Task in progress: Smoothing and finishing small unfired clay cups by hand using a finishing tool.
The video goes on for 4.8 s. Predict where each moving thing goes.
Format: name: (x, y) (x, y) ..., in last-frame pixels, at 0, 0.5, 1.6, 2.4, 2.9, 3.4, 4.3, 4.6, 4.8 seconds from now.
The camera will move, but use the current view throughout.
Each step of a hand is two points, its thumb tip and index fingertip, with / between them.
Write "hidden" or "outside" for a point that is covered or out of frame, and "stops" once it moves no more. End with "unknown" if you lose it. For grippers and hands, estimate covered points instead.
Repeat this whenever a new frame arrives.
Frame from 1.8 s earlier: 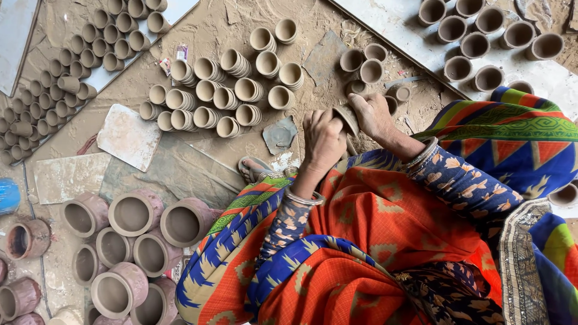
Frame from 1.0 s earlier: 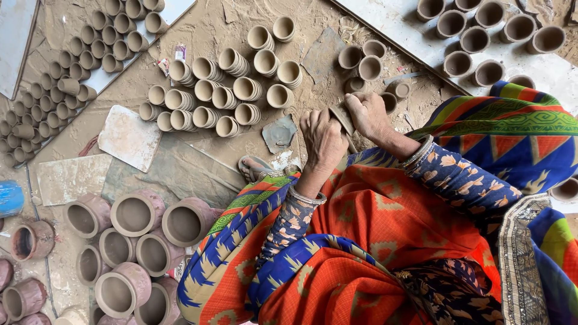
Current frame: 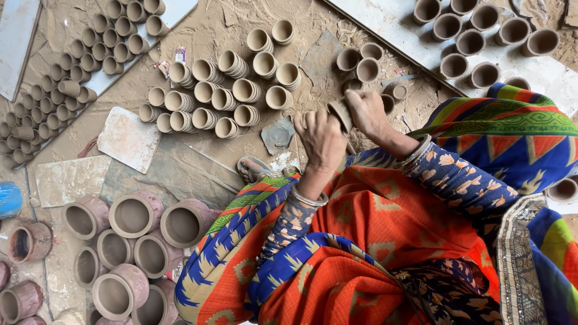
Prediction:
small unfired clay cup: (340, 115) (363, 103) (356, 119) (357, 120) (365, 114) (370, 120) (352, 130) (342, 116) (342, 113)
left hand: (337, 124)/(332, 125) (329, 118)/(327, 110) (350, 129)/(352, 118) (344, 131)/(347, 123) (295, 115)/(298, 109) (305, 119)/(307, 113) (314, 122)/(315, 115) (312, 121)/(312, 114) (310, 120)/(310, 114)
right hand: (349, 91)/(351, 107) (377, 76)/(367, 86) (361, 98)/(353, 106) (362, 99)/(355, 109) (366, 89)/(344, 106) (359, 96)/(343, 125) (353, 103)/(328, 123) (355, 92)/(341, 101) (356, 90)/(343, 99)

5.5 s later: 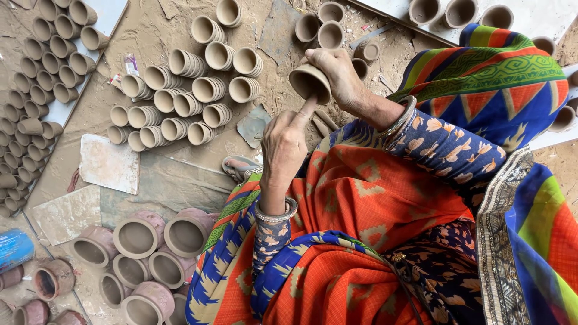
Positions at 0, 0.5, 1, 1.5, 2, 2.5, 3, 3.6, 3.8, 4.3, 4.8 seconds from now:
small unfired clay cup: (311, 82) (312, 87) (317, 86) (320, 77) (327, 64) (330, 74) (326, 72) (327, 73) (330, 71) (324, 78) (317, 90)
grey sandpaper piece: (254, 125) (254, 125) (254, 125) (254, 125) (254, 125) (254, 125) (238, 115) (257, 76) (275, 81) (305, 107) (314, 109)
left hand: (292, 125)/(308, 94) (305, 120)/(311, 90) (261, 112)/(252, 89) (276, 111)/(272, 103) (237, 116)/(230, 108) (266, 164)/(263, 151) (273, 110)/(265, 105) (314, 91)/(310, 80) (340, 98)/(327, 76) (316, 90)/(330, 80) (318, 96)/(323, 87)
right hand: (311, 50)/(301, 70) (309, 56)/(301, 75) (317, 51)/(302, 72) (323, 49)/(295, 86) (335, 34)/(314, 60) (338, 45)/(322, 57) (333, 46)/(320, 56) (326, 43)/(315, 57) (324, 46)/(312, 62) (328, 63)/(321, 64) (313, 76)/(312, 72)

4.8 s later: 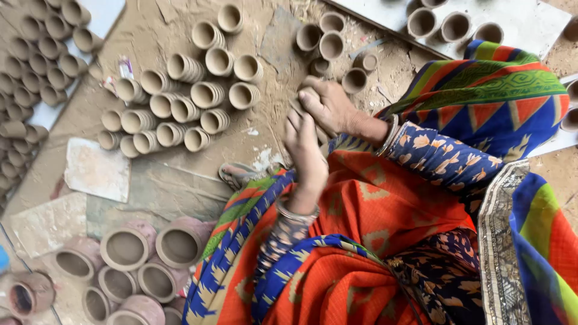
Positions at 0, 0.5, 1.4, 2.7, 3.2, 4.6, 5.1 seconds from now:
small unfired clay cup: (307, 107) (304, 103) (324, 98) (288, 90) (289, 89) (318, 81) (340, 87)
grey sandpaper piece: (316, 129) (312, 127) (306, 125) (277, 99) (278, 100) hidden (241, 144)
left hand: (309, 112)/(313, 104) (312, 114)/(311, 120) (328, 123)/(325, 108) (244, 103)/(245, 82) (256, 101)/(266, 85) (251, 120)/(245, 113) (290, 118)/(283, 113)
right hand: (303, 93)/(303, 89) (304, 90)/(306, 91) (313, 84)/(314, 88) (302, 76)/(290, 60) (295, 104)/(280, 89) (325, 58)/(308, 75) (352, 58)/(345, 64)

